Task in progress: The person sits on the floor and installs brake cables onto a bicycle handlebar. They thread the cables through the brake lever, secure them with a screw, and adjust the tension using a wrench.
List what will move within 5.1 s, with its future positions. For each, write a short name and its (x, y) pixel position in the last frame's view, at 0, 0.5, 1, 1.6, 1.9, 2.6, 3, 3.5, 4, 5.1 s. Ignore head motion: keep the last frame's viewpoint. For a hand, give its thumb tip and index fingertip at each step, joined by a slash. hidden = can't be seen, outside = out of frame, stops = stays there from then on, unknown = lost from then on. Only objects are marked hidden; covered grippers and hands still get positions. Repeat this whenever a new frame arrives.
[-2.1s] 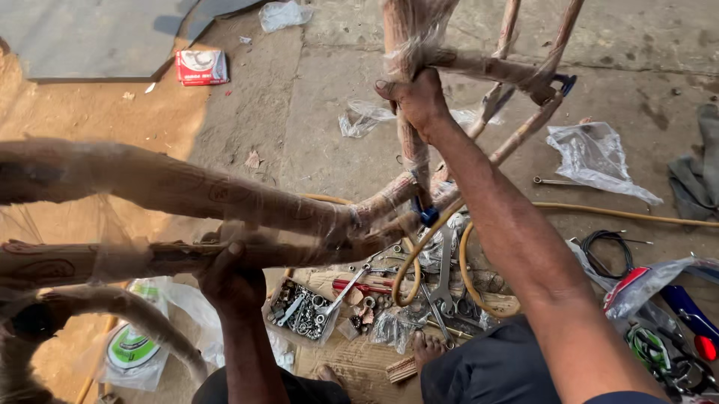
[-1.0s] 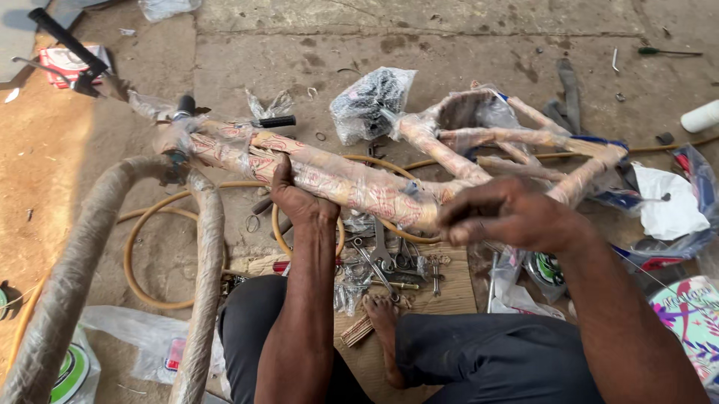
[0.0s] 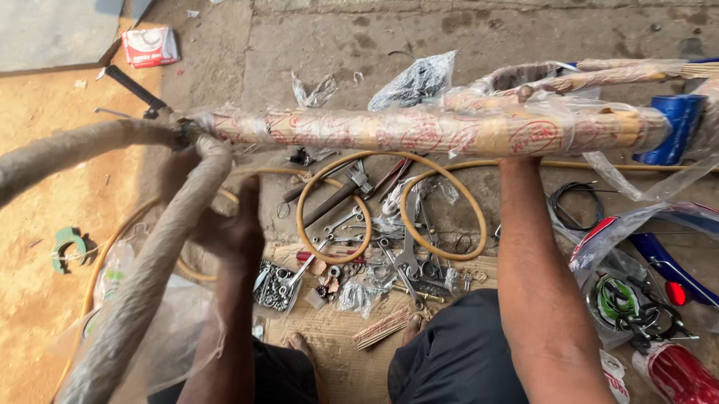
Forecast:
paper-wrapped bicycle frame with handlebar: (433, 129) (493, 73) (508, 42) (489, 54) (495, 46) (509, 28) (503, 27) (511, 27) (556, 27) (451, 100)
tray of nuts and bolts: (275, 286) (275, 286) (275, 286) (275, 286) (275, 286) (252, 317) outside hidden hidden hidden
clear plastic packet with red label: (165, 309) (165, 309) (165, 309) (165, 309) (165, 309) (182, 316) (156, 343) stops
left hand: (243, 176)/(187, 169) (217, 92)/(212, 126) (376, 11)/outside (379, 64)/(368, 29) (253, 231)/(247, 238) (247, 342)/(247, 346) (204, 372)/(193, 382) (307, 194)/(305, 203) (257, 180)/(290, 157) (280, 231)/(290, 246)
right hand: (544, 81)/(540, 69) (666, 49)/(667, 37) (533, 89)/(552, 76) (427, 73)/(437, 33) unknown

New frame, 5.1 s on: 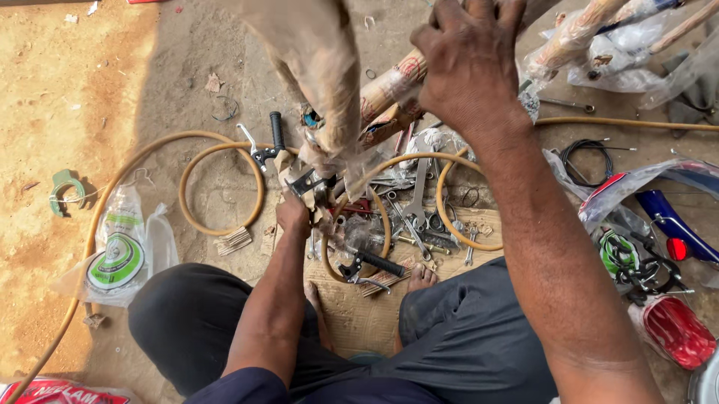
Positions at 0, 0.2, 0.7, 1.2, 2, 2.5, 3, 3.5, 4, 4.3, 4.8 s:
paper-wrapped bicycle frame with handlebar: (472, 39) (489, 12) (400, 48) stops
yellow rubber hose: (393, 191) (393, 191) (392, 164) (416, 194) (396, 186) stops
black brake cable: (586, 163) (586, 163) (586, 163) (586, 163) (574, 179) (510, 143) (330, 209) (283, 193) (196, 184) (206, 190) (244, 185)
black brake cable: (586, 163) (586, 163) (586, 163) (586, 163) (574, 179) (510, 143) (330, 209) (283, 193) (196, 184) (206, 190) (244, 185)
left hand: (284, 185)/(294, 201) (267, 162)/(264, 163) (336, 168)/(328, 174) (400, 191)/(394, 158) (363, 264)/(362, 248) (387, 247)/(384, 226) (331, 192)/(341, 192) (266, 181)/(294, 184) (214, 166)/(225, 159) (229, 163)/(234, 157) (266, 174)/(238, 165)
right hand: (443, 62)/(429, 47) (433, 76)/(425, 52) (418, 168)/(407, 139) (404, 180)/(395, 158) (532, 172)/(556, 170) (505, 147)/(517, 136) (361, 178)/(359, 153) (322, 155)/(319, 134) (287, 197)/(291, 164) (303, 169)/(303, 180) (329, 139)/(324, 149)

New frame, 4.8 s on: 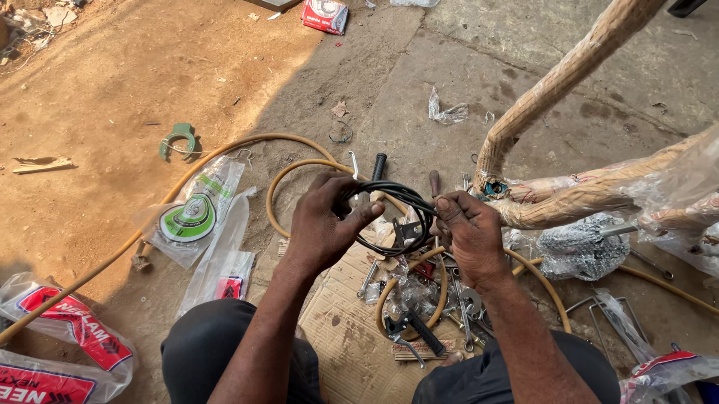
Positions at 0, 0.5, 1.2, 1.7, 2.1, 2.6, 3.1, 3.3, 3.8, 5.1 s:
black brake cable: (388, 217) (384, 211) (389, 233) (391, 254) (393, 242) (402, 213) (391, 217) (387, 217) (360, 177) (381, 213)
black brake cable: (388, 217) (384, 211) (389, 233) (391, 254) (393, 242) (402, 213) (391, 217) (387, 217) (360, 177) (381, 213)
left hand: (379, 210)/(355, 190) (362, 187)/(358, 189) (363, 192)/(381, 191) (368, 206)/(375, 207) (367, 197)/(377, 181) (306, 174)/(308, 161) (346, 182)/(325, 162) (347, 192)/(321, 166) (324, 165)/(335, 166) (359, 181)/(342, 164)
right hand: (443, 203)/(431, 209) (417, 213)/(420, 206) (426, 209)/(431, 187) (413, 209)/(416, 205) (406, 204)/(420, 175) (431, 194)/(441, 187) (439, 186)/(434, 184) (432, 187)/(424, 185) (393, 216)/(387, 214) (410, 189)/(416, 173)

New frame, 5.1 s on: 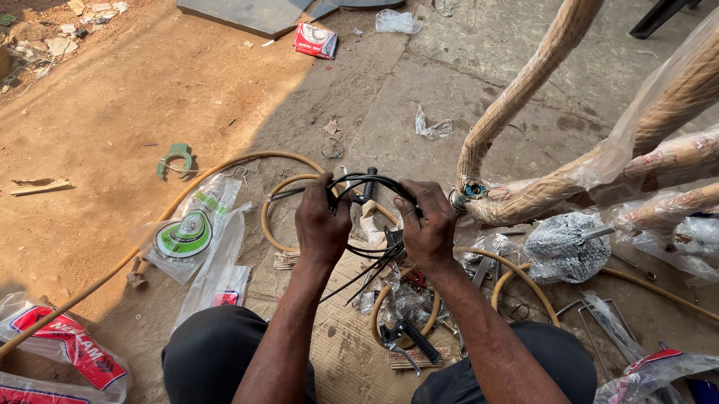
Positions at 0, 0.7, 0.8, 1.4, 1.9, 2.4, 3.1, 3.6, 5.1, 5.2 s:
black brake cable: (371, 215) (380, 228) (383, 234) (388, 219) (397, 199) (372, 189) (335, 158) (332, 180) (462, 233) (458, 235)
black brake cable: (371, 215) (380, 228) (383, 234) (388, 219) (337, 189) (358, 187) (328, 158) (318, 185) (162, 211) (190, 210)
left hand: (351, 191)/(334, 175) (365, 197)/(362, 200) (370, 203)/(367, 205) (367, 204)/(353, 190) (300, 165)/(287, 149) (329, 148)/(338, 157) (304, 145)/(286, 133) (301, 147)/(296, 134) (210, 158)/(209, 155) (235, 157)/(231, 153)
right hand: (399, 198)/(404, 182) (403, 193)/(406, 180) (394, 199)/(395, 189) (418, 180)/(420, 183) (442, 159)/(435, 163) (419, 160)/(412, 156) (377, 206)/(368, 187) (395, 216)/(383, 207) (553, 265)/(547, 249) (524, 263)/(517, 249)

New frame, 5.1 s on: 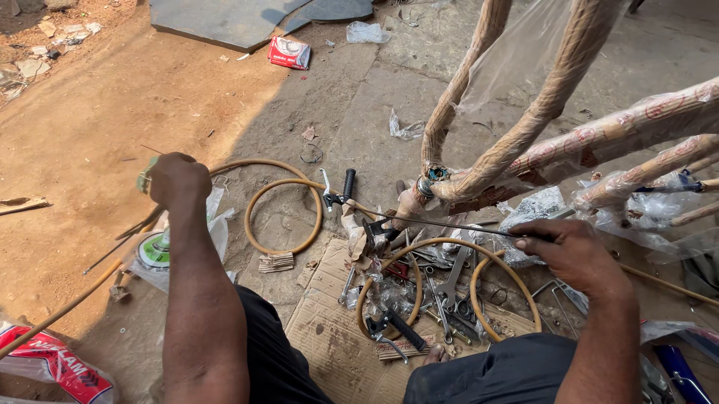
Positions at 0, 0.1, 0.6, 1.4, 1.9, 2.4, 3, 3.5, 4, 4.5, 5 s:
paper-wrapped bicycle frame with handlebar: (618, 129) (618, 129) (618, 129) (618, 129) (618, 129) (618, 129) (618, 129) (618, 129) (561, 151) (538, 131) (590, 145)
yellow rubber hose: (421, 252) (421, 252) (421, 252) (421, 252) (421, 252) (421, 252) (421, 252) (421, 252) (421, 252) (455, 273) (449, 266)
black brake cable: (438, 223) (434, 225) (413, 238) (327, 219) (328, 218) (313, 214) (323, 232) (322, 234) (344, 237) (360, 216) hidden
black brake cable: (144, 222) (172, 219) (303, 208) stops
left hand: (191, 167)/(189, 165) (215, 165)/(212, 162) (404, 216)/(399, 194) (402, 239)/(393, 236) (381, 237)/(376, 237) (370, 224)/(365, 222) (387, 243)/(386, 244) (399, 228)/(391, 207) (447, 185)/(418, 155) (460, 142)/(436, 137) (435, 198)/(416, 184)
right hand: (522, 246)/(517, 232) (495, 246)/(489, 234) (427, 247)/(421, 233) (439, 261)/(439, 247) (414, 261)/(409, 245) (402, 238)/(394, 229) (404, 252)/(396, 243) (347, 302)/(357, 284) (333, 324)/(344, 310) (460, 346)/(453, 337) (420, 330)/(426, 313)

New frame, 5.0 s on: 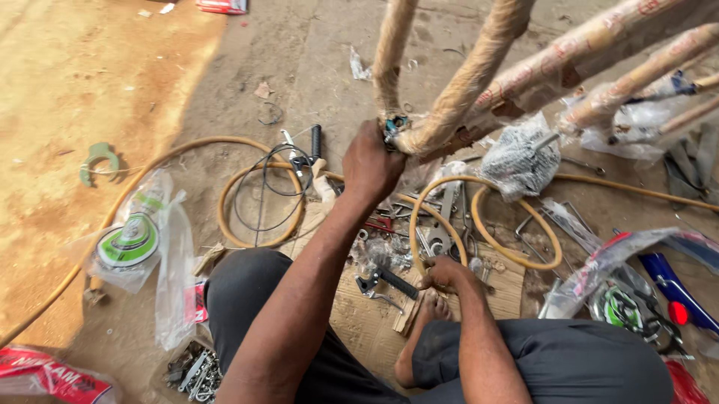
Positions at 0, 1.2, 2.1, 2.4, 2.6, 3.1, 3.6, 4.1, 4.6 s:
paper-wrapped bicycle frame with handlebar: (573, 56) (545, 95) (611, 33) stops
yellow rubber hose: (433, 213) (399, 228) stops
black brake cable: (267, 193) (283, 194) (329, 150) (337, 192) (325, 167) (358, 199) (372, 185) (374, 178) (378, 184)
left hand: (410, 144)/(387, 131) (317, 208)/(306, 198) (261, 148)/(283, 147) (313, 143)/(312, 147) (252, 110)/(272, 124) (323, 143)/(337, 161) (312, 139)/(337, 155) (338, 141)/(329, 109) (363, 197)/(375, 183)
right hand: (414, 278)/(418, 260) (420, 183)/(423, 179) (381, 142)/(372, 138) (382, 165)/(379, 154) (406, 176)/(404, 170) (450, 195)/(449, 182) (402, 227)/(400, 218) (412, 190)/(407, 186) (380, 175)/(379, 146)

